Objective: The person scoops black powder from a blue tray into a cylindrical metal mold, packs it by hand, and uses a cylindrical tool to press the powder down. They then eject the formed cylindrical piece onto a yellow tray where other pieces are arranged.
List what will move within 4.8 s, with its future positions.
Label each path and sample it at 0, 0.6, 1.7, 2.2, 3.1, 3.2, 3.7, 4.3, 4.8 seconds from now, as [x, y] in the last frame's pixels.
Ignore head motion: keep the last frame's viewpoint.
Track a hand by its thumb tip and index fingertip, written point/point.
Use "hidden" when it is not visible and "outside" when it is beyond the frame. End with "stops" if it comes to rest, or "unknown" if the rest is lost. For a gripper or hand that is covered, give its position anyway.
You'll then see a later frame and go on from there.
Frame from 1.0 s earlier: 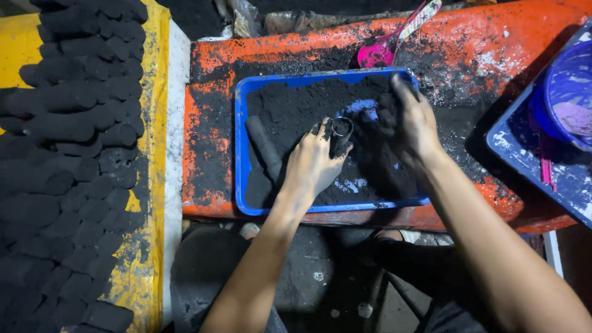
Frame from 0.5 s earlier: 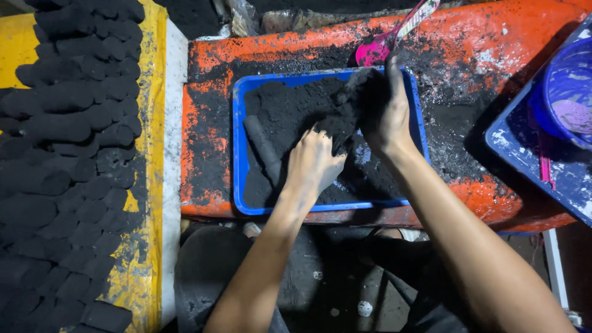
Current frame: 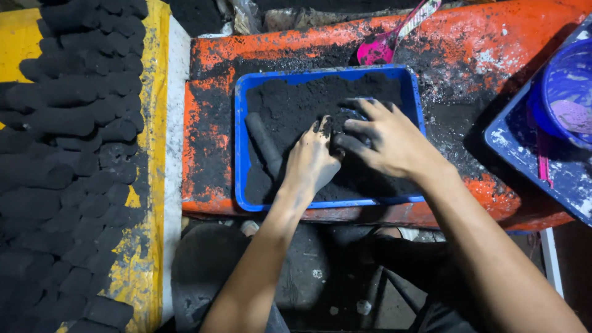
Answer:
left hand: [336, 152]/[330, 120] [343, 148]/[331, 116] [347, 146]/[329, 121] [341, 150]/[330, 123] [332, 156]/[332, 123] [332, 153]/[331, 122] [328, 147]/[329, 137] [329, 155]/[328, 136] [329, 148]/[329, 135]
right hand: [341, 144]/[346, 134] [384, 105]/[384, 97] [400, 78]/[382, 88] [366, 105]/[358, 103] [358, 126]/[354, 129] [365, 130]/[366, 132] [333, 143]/[351, 139] [346, 133]/[347, 128] [338, 140]/[334, 132]

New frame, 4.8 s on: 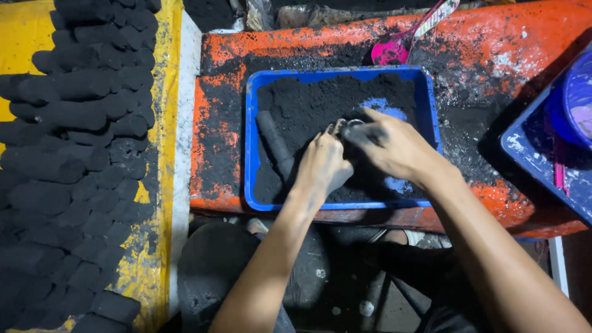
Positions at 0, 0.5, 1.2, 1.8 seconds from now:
right hand: [352, 142]/[346, 133] [372, 124]/[364, 125] [355, 144]/[362, 140] [371, 129]/[363, 122]

